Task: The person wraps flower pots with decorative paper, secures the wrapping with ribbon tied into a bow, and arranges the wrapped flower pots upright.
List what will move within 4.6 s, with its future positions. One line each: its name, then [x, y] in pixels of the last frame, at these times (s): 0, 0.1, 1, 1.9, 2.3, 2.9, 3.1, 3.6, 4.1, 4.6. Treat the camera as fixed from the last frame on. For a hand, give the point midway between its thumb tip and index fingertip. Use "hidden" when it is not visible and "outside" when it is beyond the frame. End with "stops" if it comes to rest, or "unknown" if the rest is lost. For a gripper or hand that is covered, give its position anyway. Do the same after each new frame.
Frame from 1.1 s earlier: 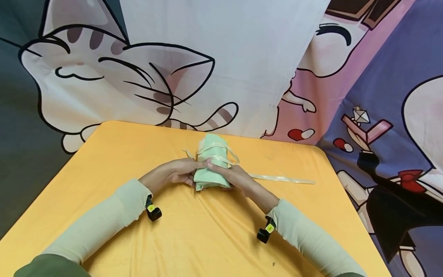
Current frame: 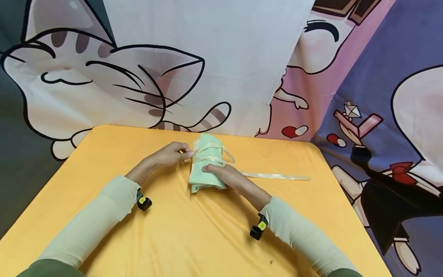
left hand: [190, 156] [188, 158] [158, 159] [154, 179] [160, 164] [188, 168] [196, 173] [201, 171] stops

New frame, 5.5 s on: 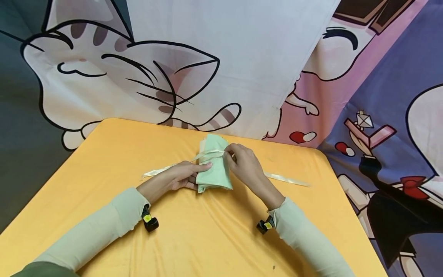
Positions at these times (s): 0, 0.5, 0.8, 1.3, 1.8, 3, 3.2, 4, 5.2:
left hand: [209, 171] [209, 171] [209, 170] [209, 170] [208, 169] [208, 169] [208, 169] [205, 173] [190, 164]
right hand: [224, 154] [222, 154] [224, 156] [224, 153] [227, 160] [248, 177] [250, 175] [226, 158] [234, 170]

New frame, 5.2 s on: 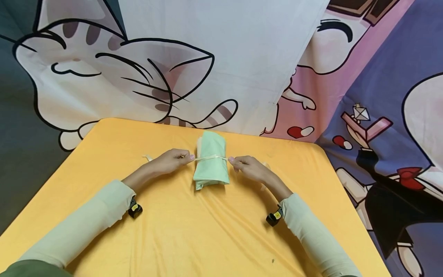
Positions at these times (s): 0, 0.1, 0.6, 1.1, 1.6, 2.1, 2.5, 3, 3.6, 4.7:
cream satin ribbon: [213, 157] [213, 157] [211, 157] [211, 157] [211, 157] [212, 157] [211, 156] [212, 156] [216, 156] [206, 150]
left hand: [187, 161] [186, 161] [185, 162] [188, 163] [191, 149] [204, 146] [207, 150] [207, 152] stops
right hand: [232, 166] [235, 167] [236, 168] [233, 170] [233, 170] [233, 170] [232, 169] [241, 172] [259, 136] [192, 122]

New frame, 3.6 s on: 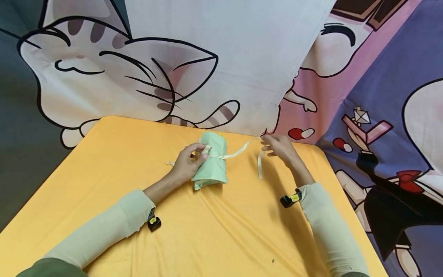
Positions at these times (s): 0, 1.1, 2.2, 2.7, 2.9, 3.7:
cream satin ribbon: [218, 156] [208, 150] [208, 150] [208, 151] [209, 151] [204, 149]
left hand: [207, 153] [208, 154] [203, 154] [206, 152] [208, 152] [197, 145]
right hand: [261, 137] [195, 121] [203, 149] [209, 151] stops

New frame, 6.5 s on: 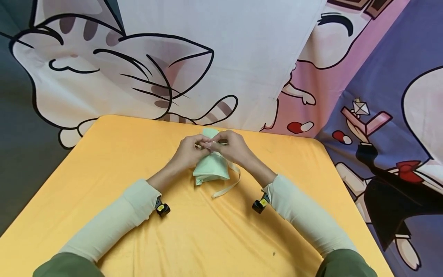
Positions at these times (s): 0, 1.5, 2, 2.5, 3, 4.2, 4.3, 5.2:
right hand: [210, 145] [220, 148] [217, 144] [213, 146] [217, 145] [217, 144] [218, 144] [230, 147]

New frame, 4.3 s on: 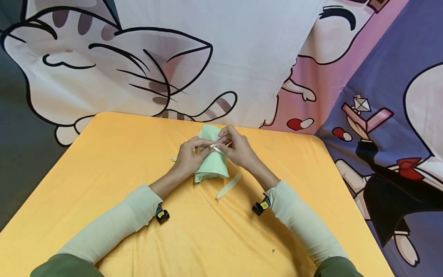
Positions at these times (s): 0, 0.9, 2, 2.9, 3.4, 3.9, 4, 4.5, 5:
flower pot wrapped in green paper: [211, 154] [211, 154] [211, 154] [211, 154] [213, 140] [214, 125] [214, 126] [213, 133] [213, 131]
cream satin ribbon: [215, 145] [214, 146] [212, 148] [212, 147] [212, 143] [230, 157] [230, 158] [231, 165] [231, 162]
left hand: [213, 146] [204, 143] [195, 143] [205, 155] [208, 135] [204, 127] [203, 128] [203, 134] [204, 132]
right hand: [217, 141] [229, 144] [237, 148] [216, 158] [218, 141] [219, 129] [220, 132] [219, 136] [221, 140]

